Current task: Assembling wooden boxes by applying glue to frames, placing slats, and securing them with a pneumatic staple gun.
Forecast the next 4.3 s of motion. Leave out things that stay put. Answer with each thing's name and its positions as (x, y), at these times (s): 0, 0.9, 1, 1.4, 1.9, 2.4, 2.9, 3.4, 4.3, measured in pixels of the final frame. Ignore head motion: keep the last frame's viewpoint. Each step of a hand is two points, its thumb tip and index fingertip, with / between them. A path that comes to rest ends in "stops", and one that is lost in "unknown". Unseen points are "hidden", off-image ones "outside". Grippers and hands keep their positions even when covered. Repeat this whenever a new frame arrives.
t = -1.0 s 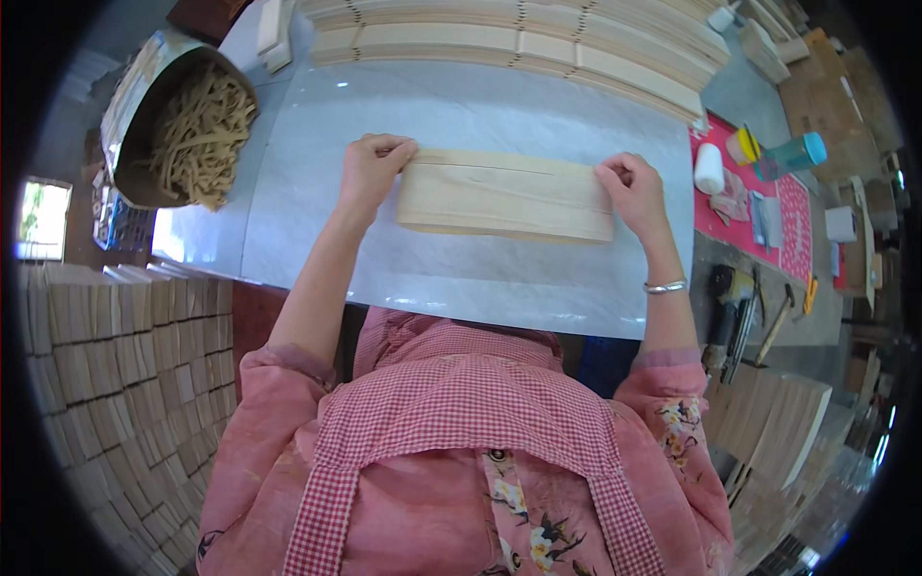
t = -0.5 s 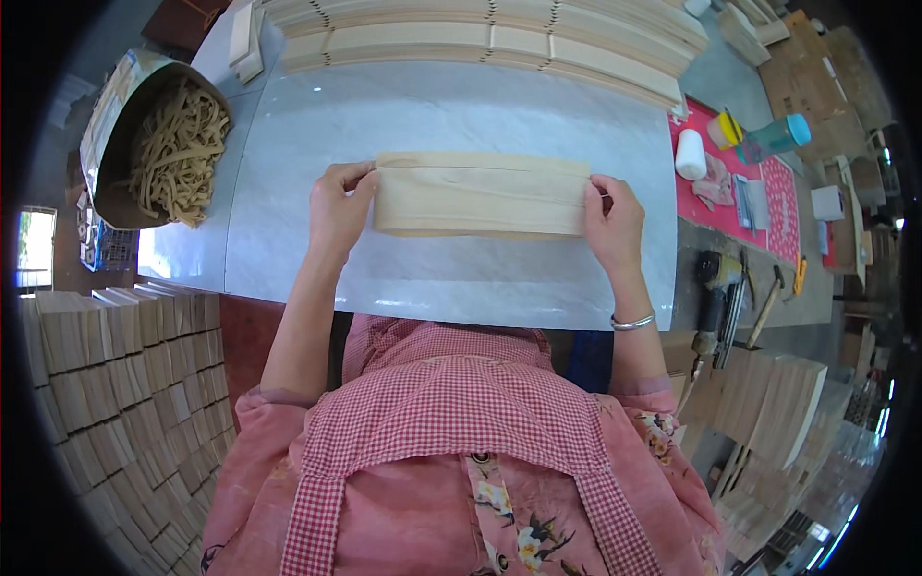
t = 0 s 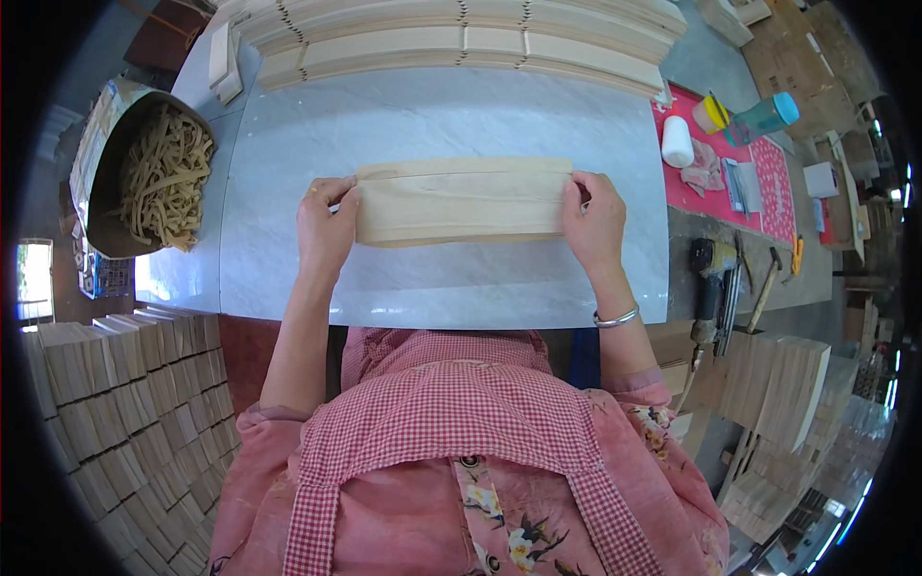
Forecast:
left hand: (352, 195)/(355, 184) (526, 231)/(512, 187) (525, 231)/(514, 187) (517, 236)/(507, 191) (520, 236)/(511, 195) (523, 235)/(512, 195) (522, 235)/(536, 175) stops
right hand: (571, 188)/(570, 181) (555, 188)/(558, 187) (561, 187)/(563, 187) (577, 233)/(577, 217) (570, 241)/(571, 242) (570, 242)/(569, 243) (556, 195)/(557, 180) (552, 193)/(556, 180) (570, 228)/(571, 220)

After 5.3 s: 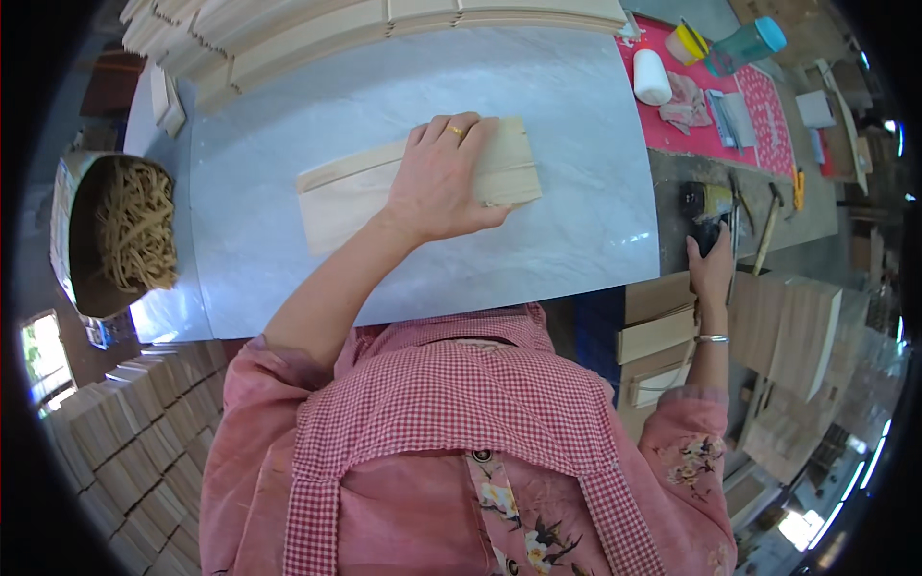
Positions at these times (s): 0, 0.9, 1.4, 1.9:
yellow and black pneumatic staple gun: (709, 215) (638, 221) (632, 205) (625, 185)
right hand: (696, 240)/(718, 224) (618, 251)/(629, 224) (605, 235)/(616, 228) (600, 211)/(611, 213)

